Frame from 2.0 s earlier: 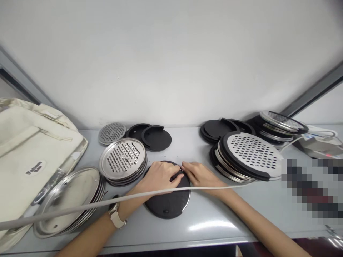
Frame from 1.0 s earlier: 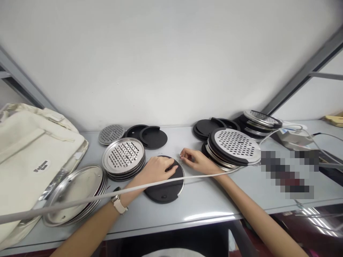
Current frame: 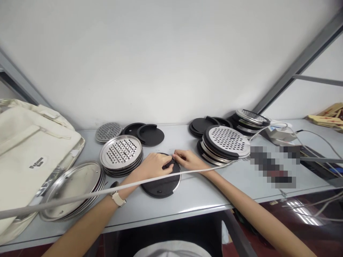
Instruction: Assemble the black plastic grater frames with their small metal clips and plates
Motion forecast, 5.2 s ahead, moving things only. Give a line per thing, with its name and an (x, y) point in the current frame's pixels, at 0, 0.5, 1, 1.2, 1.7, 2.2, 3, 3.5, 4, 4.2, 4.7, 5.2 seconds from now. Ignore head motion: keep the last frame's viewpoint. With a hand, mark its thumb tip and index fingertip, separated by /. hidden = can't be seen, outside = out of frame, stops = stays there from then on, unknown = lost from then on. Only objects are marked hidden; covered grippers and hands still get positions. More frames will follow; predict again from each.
right hand: (174, 156)/(180, 163) (173, 157)/(173, 164) (173, 158)/(176, 164) (173, 158)/(176, 165) (174, 158)/(176, 165) (174, 158)/(178, 165) (176, 160)/(184, 164) (175, 158)/(181, 164) (176, 158)/(183, 165) (174, 158)/(179, 165) (174, 159)/(182, 165) (174, 158)/(179, 165)

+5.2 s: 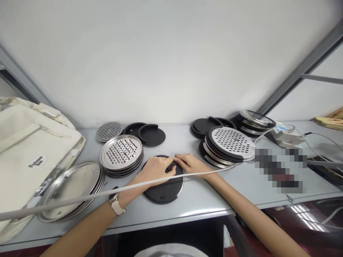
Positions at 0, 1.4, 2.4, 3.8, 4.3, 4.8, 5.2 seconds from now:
right hand: (175, 160)/(180, 167) (179, 163)/(184, 168) (179, 162)/(186, 168) (179, 165)/(188, 170) (179, 159)/(184, 167) (176, 160)/(182, 169) (176, 161)/(182, 170)

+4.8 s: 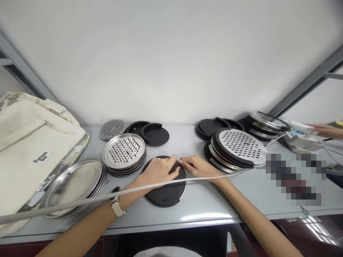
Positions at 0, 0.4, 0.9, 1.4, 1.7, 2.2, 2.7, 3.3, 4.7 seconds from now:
left hand: (178, 168)/(174, 165) (179, 168)/(178, 163) (179, 168)/(179, 161) (177, 166)/(180, 163) (176, 165)/(174, 160) (176, 165)/(174, 161) (176, 165)/(181, 151) (175, 166)/(182, 153) (176, 165)/(183, 154)
right hand: (180, 162)/(186, 172) (180, 163)/(186, 172) (185, 168)/(193, 173) (186, 170)/(195, 173) (185, 167)/(193, 172) (182, 163)/(188, 171) (181, 162)/(181, 167) (182, 166)/(188, 172) (181, 166)/(189, 172)

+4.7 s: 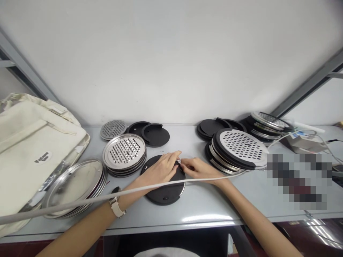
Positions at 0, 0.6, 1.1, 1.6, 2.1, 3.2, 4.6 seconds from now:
left hand: (176, 166)/(184, 155) (177, 166)/(184, 156) (176, 166)/(183, 155) (176, 167)/(183, 154) (176, 165)/(183, 153) (176, 165)/(179, 164) (175, 165)/(179, 163)

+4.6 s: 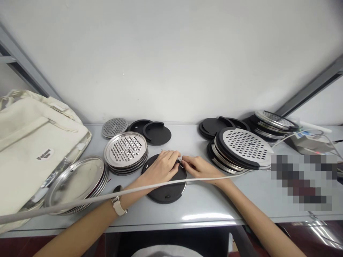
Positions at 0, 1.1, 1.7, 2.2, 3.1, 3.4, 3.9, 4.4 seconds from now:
left hand: (177, 164)/(181, 162) (176, 163)/(181, 158) (177, 162)/(180, 160) (177, 163)/(180, 162) (177, 162)/(180, 157) (175, 157)/(180, 159) (175, 156)/(181, 157) (176, 162)/(173, 161)
right hand: (183, 163)/(187, 170) (184, 162)/(188, 169) (182, 161)/(181, 165) (182, 161)/(182, 165) (182, 160)/(183, 163) (182, 159)/(184, 162) (182, 161)/(181, 157) (183, 156)/(179, 158)

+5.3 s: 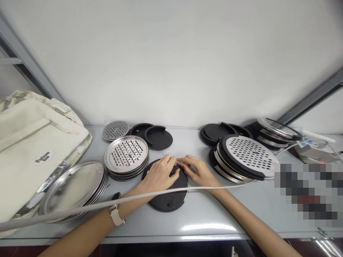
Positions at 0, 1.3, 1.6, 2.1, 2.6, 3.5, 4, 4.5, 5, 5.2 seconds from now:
small metal clip: (178, 163) (182, 167) (181, 168) (183, 170) (183, 171) (182, 170) (182, 170) (182, 169) stops
left hand: (177, 169)/(176, 168) (180, 176)/(177, 175) (180, 176)/(176, 175) (180, 178)/(176, 176) (180, 178)/(177, 177) (179, 179)/(177, 176) (179, 178)/(178, 177) (180, 175)/(178, 174) (180, 174)/(177, 173) (182, 174)/(177, 171)
right hand: (182, 164)/(175, 162) (183, 170)/(185, 171) (186, 168)/(186, 172) (186, 173)/(185, 170) (186, 173)/(184, 171) (186, 173)/(182, 173) (186, 172)/(182, 173) (186, 169)/(181, 171) stops

